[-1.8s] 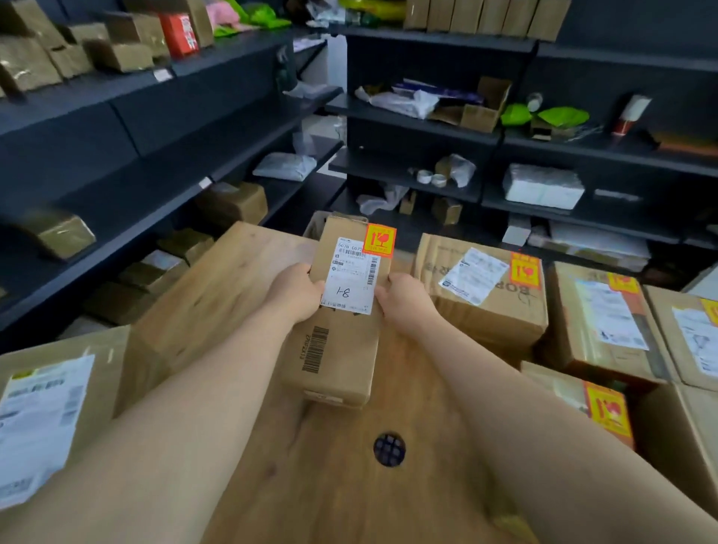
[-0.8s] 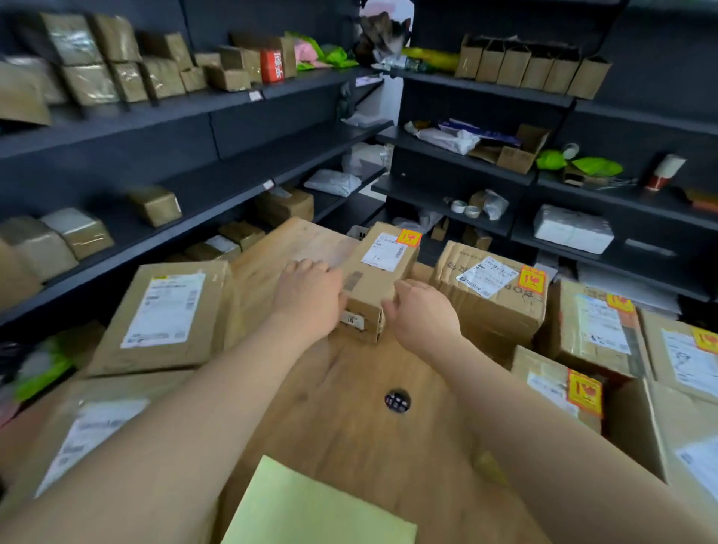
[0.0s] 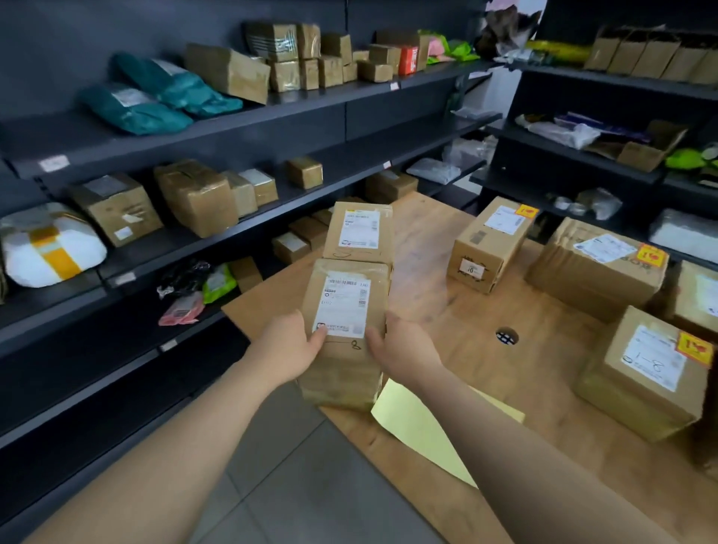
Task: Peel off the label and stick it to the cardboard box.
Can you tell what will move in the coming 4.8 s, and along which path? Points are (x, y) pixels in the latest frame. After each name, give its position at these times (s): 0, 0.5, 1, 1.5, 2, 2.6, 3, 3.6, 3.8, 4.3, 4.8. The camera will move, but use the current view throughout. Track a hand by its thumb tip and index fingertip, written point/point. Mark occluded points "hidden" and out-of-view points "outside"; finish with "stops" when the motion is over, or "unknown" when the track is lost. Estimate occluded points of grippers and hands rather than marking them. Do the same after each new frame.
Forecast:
small cardboard box marked 1-8: (346, 320) (489, 374) (626, 495) (625, 511) stops
yellow sticker backing sheet: (432, 426) (432, 426) (432, 426) (432, 426) (432, 426) (441, 410) (472, 401) (468, 349) (507, 355) (498, 347) (451, 337)
red and yellow fragile sticker: hidden hidden hidden hidden hidden hidden (436, 407) (473, 346) (498, 354) (504, 360) (486, 349)
red and yellow fragile sticker: hidden hidden hidden hidden hidden hidden (463, 397) (466, 318) (469, 324) (477, 339) (446, 331)
left hand: (326, 325)/(308, 333) (466, 382)/(438, 383) (607, 503)/(571, 491) (578, 486)/(551, 469) (433, 422)/(419, 395) (411, 449)/(413, 413) (438, 395)/(433, 404) (464, 335)/(478, 341) (479, 353)/(496, 348) (483, 348)/(496, 363) (497, 364)/(506, 375)
right hand: (372, 321)/(383, 328) (530, 397)/(538, 419) (682, 540)/outside (665, 522)/(662, 502) (483, 430)/(491, 412) (502, 469)/(490, 470) (541, 390)/(551, 361) (508, 382)/(526, 370) (525, 370)/(538, 374) (506, 375)/(508, 360) (500, 376)/(498, 375)

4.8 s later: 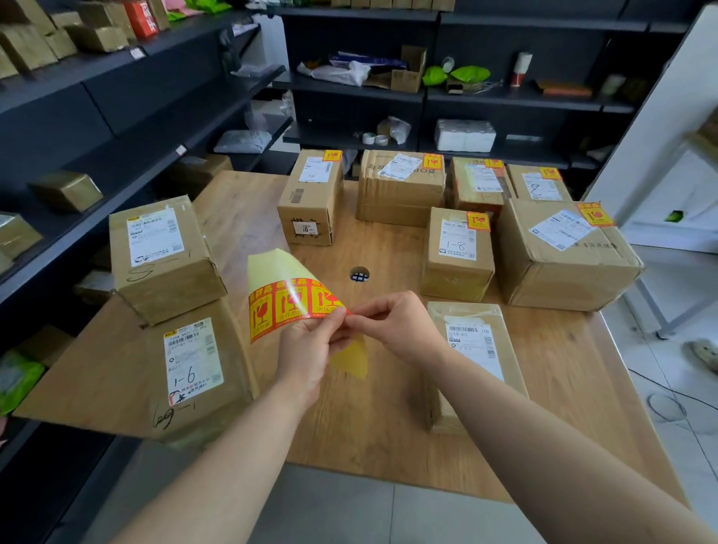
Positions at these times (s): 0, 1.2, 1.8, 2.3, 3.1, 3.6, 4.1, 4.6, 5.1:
yellow sticker backing sheet: (297, 305) (296, 321) (337, 328) (332, 346) stops
red and yellow fragile sticker: (326, 302) (337, 319) (407, 323) (418, 336) (490, 332) (492, 302) (487, 309) stops
red and yellow fragile sticker: (294, 301) (300, 312) (313, 330) (331, 361) stops
left hand: (342, 310)/(353, 315) (351, 324)/(361, 333) (313, 352)/(322, 362) (402, 325)/(406, 349) (476, 329)/(473, 338) (483, 299)/(475, 303) (480, 306)/(470, 312) (482, 312)/(470, 318) (481, 312)/(469, 320)
right hand: (347, 319)/(345, 319) (369, 327)/(367, 335) (438, 318)/(437, 332) (431, 335)/(433, 340) (507, 334)/(507, 343) (506, 303)/(505, 314) (500, 310)/(501, 320) (501, 314)/(503, 324) (499, 315)/(505, 327)

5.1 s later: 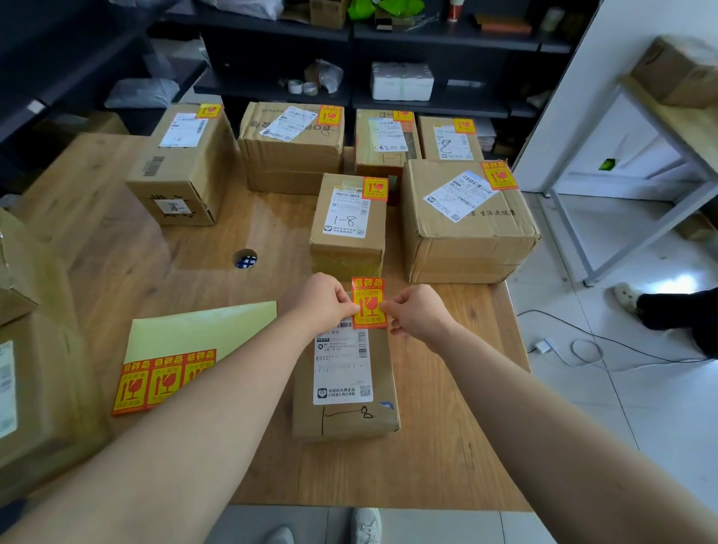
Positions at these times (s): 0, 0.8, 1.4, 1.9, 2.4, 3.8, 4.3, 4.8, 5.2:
small cardboard box marked 1-8: (344, 367) (344, 367) (344, 367) (344, 367) (344, 367) (265, 283) (257, 207) (269, 206) (270, 208)
red and yellow fragile sticker: (369, 303) (367, 304) (368, 307) (368, 313) (368, 311) (299, 222) (277, 161) (290, 169) (289, 170)
left hand: (360, 303)/(346, 312) (352, 295)/(356, 293) (353, 292)/(361, 279) (358, 288)/(360, 291) (351, 289)/(351, 286) (225, 316)/(201, 334) (226, 220)/(211, 233) (239, 216)/(225, 223) (194, 224)/(180, 225)
right hand: (381, 304)/(389, 317) (381, 301)/(374, 295) (378, 290)/(372, 278) (377, 287)/(371, 287) (383, 292)/(385, 284) (302, 309)/(311, 320) (289, 205)/(299, 221) (289, 210)/(301, 219) (243, 211)/(250, 210)

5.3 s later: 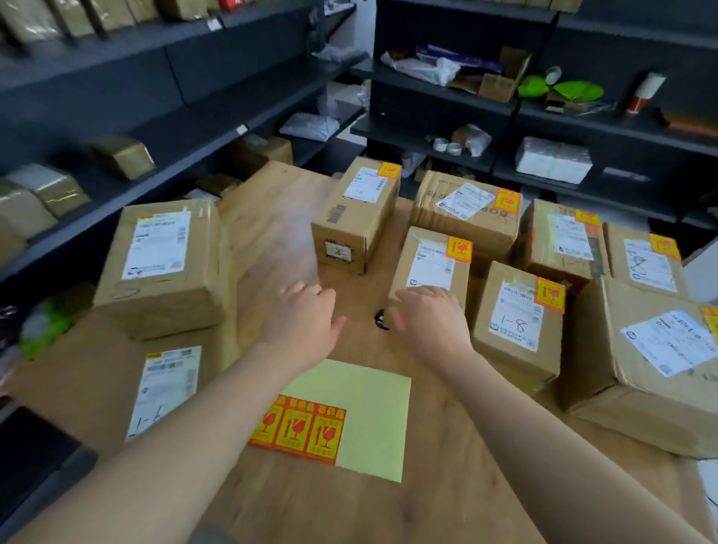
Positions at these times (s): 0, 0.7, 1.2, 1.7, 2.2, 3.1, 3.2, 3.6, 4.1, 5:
cardboard box marked 1-6: (166, 387) (204, 394) (236, 429) (456, 488) (498, 508) (510, 516) stops
yellow sticker backing sheet: (334, 417) (334, 417) (334, 417) (334, 417) (334, 417) (330, 411) (338, 410) (353, 405) (341, 380) (344, 399)
red and yellow fragile sticker: (325, 433) (325, 433) (325, 433) (325, 433) (325, 433) (324, 435) (325, 435) (331, 431) (347, 424) (337, 438)
left hand: (347, 309)/(332, 300) (132, 437)/(117, 430) (154, 481)/(133, 476) (430, 534)/(399, 501) (479, 527)/(447, 513) (304, 423)/(266, 387) (310, 424)/(277, 394) (325, 402)/(312, 408) (346, 377)/(336, 384) (340, 381)/(336, 373)
right hand: (396, 303)/(401, 310) (194, 417)/(218, 410) (231, 477)/(247, 486) outside outside (351, 454)/(365, 416) (351, 454)/(363, 414) (348, 422)/(352, 399) (348, 405)/(352, 377) (343, 406)/(356, 386)

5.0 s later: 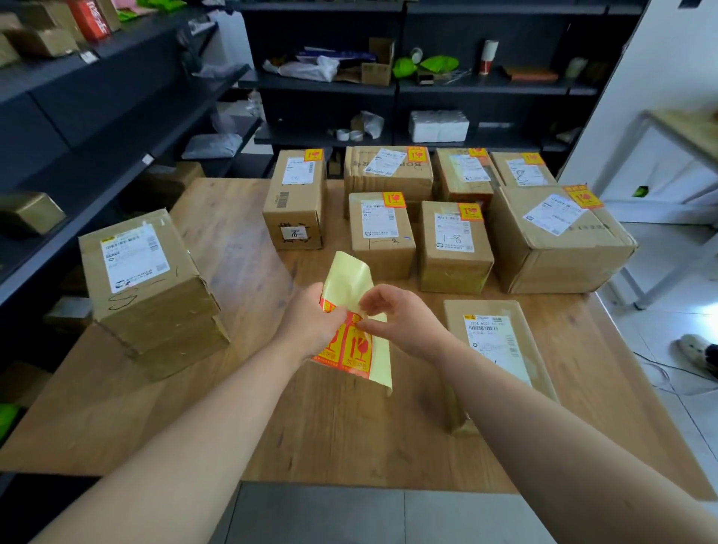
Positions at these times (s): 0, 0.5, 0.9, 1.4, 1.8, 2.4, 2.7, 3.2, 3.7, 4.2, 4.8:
yellow sticker backing sheet: (352, 320) (352, 319) (357, 331) (363, 340) (371, 345) (377, 345) (373, 341) (357, 331) (335, 363) (330, 353) (330, 353)
red and yellow fragile sticker: (358, 347) (366, 339) (361, 350) (361, 358) (362, 361) (369, 363) (372, 363) (365, 351) (373, 340) (422, 332) (520, 285)
left hand: (346, 304)/(340, 301) (353, 300)/(340, 287) (354, 308)/(346, 301) (357, 312)/(348, 311) (362, 313)/(356, 309) (367, 318)/(356, 313) (364, 317)/(351, 318) (339, 316)/(327, 317) (307, 345)/(295, 343) (414, 317)/(410, 321) (505, 277)/(503, 287)
right hand: (354, 321)/(358, 305) (354, 311)/(353, 303) (362, 324)/(364, 320) (368, 335)/(372, 328) (370, 337)/(377, 334) (379, 337)/(380, 337) (374, 333)/(379, 335) (369, 334)/(370, 333) (385, 323)/(387, 322) (434, 310)/(431, 311) (538, 286)/(538, 297)

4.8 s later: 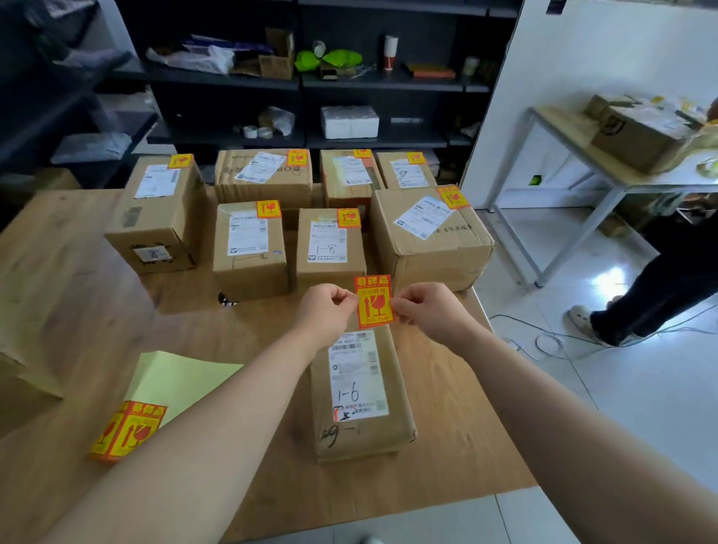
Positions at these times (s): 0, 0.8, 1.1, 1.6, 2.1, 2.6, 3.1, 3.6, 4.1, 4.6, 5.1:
cardboard box marked 1-6: (359, 381) (359, 381) (359, 381) (359, 381) (359, 381) (359, 381) (359, 381) (359, 381) (359, 381) (359, 387) (235, 342)
red and yellow fragile sticker: (374, 299) (374, 324) (374, 324) (374, 325) (374, 325) (375, 323) (374, 323) (376, 328) (374, 328) (377, 333) (255, 282)
left hand: (358, 293)/(358, 304) (362, 316)/(357, 327) (361, 316)/(357, 327) (359, 315)/(357, 329) (359, 313)/(356, 323) (361, 310)/(355, 320) (354, 308)/(353, 308) (365, 309)/(369, 298) (346, 321)/(334, 316) (335, 394)/(314, 413) (200, 347)/(178, 361)
right hand: (390, 300)/(391, 311) (390, 324)/(400, 334) (390, 324)/(402, 333) (390, 324)/(398, 335) (390, 321)/(392, 335) (390, 319)/(396, 334) (389, 316)/(387, 314) (377, 311)/(370, 301) (389, 320)/(392, 331) (399, 381)/(410, 402) (274, 331)/(283, 353)

